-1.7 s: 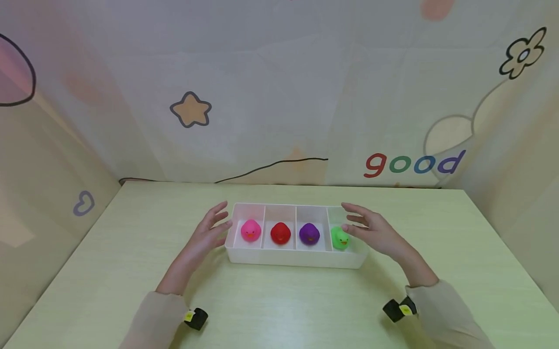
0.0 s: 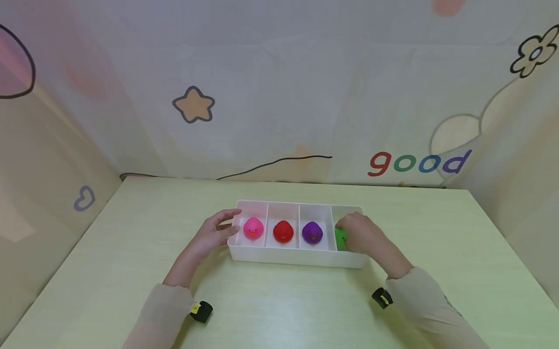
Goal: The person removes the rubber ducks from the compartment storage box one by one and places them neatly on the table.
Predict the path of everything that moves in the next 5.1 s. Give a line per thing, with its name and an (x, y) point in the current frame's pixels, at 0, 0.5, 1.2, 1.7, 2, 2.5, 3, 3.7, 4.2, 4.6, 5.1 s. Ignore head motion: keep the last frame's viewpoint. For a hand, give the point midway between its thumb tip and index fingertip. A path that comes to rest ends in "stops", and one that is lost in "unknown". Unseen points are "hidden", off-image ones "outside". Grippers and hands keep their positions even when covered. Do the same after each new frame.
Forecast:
green rubber duck: (341, 238) (350, 223) (391, 233) (386, 257) (385, 265) stops
right hand: (341, 232) (348, 222) (386, 231) (382, 252) (380, 259) (379, 261) (378, 261) (369, 231) (333, 224) (318, 222) (309, 228)

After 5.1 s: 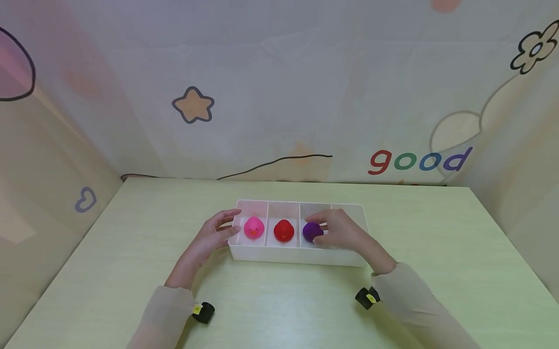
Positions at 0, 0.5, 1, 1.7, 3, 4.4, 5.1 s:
purple rubber duck: (312, 232) (309, 232) (309, 227) (340, 222) (412, 258) (411, 267) (411, 266)
right hand: (310, 227) (313, 232) (311, 229) (339, 219) (408, 251) (406, 262) (377, 230)

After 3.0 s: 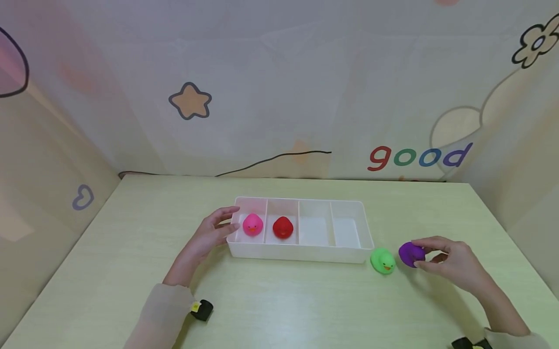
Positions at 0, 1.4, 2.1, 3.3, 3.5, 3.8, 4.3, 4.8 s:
right hand: (407, 248) (406, 258) (376, 227) (284, 215) (281, 216) (279, 219) (283, 228) (281, 227)

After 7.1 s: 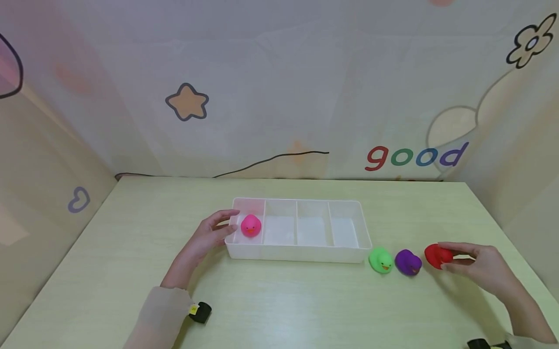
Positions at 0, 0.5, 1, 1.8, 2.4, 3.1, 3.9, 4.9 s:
right hand: (430, 251) (429, 259) (429, 261) (405, 233) (334, 217) (267, 216) (250, 217) (251, 223)

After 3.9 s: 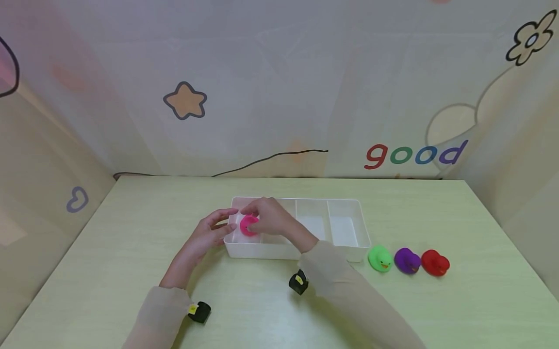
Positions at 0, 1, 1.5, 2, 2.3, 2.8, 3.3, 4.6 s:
pink rubber duck: (248, 226) (246, 219) (260, 212) (315, 223) (345, 231) (390, 233) (438, 244) (463, 265)
right hand: (249, 216) (250, 222) (265, 214) (318, 222) (346, 228) (388, 229) (432, 239) (453, 261)

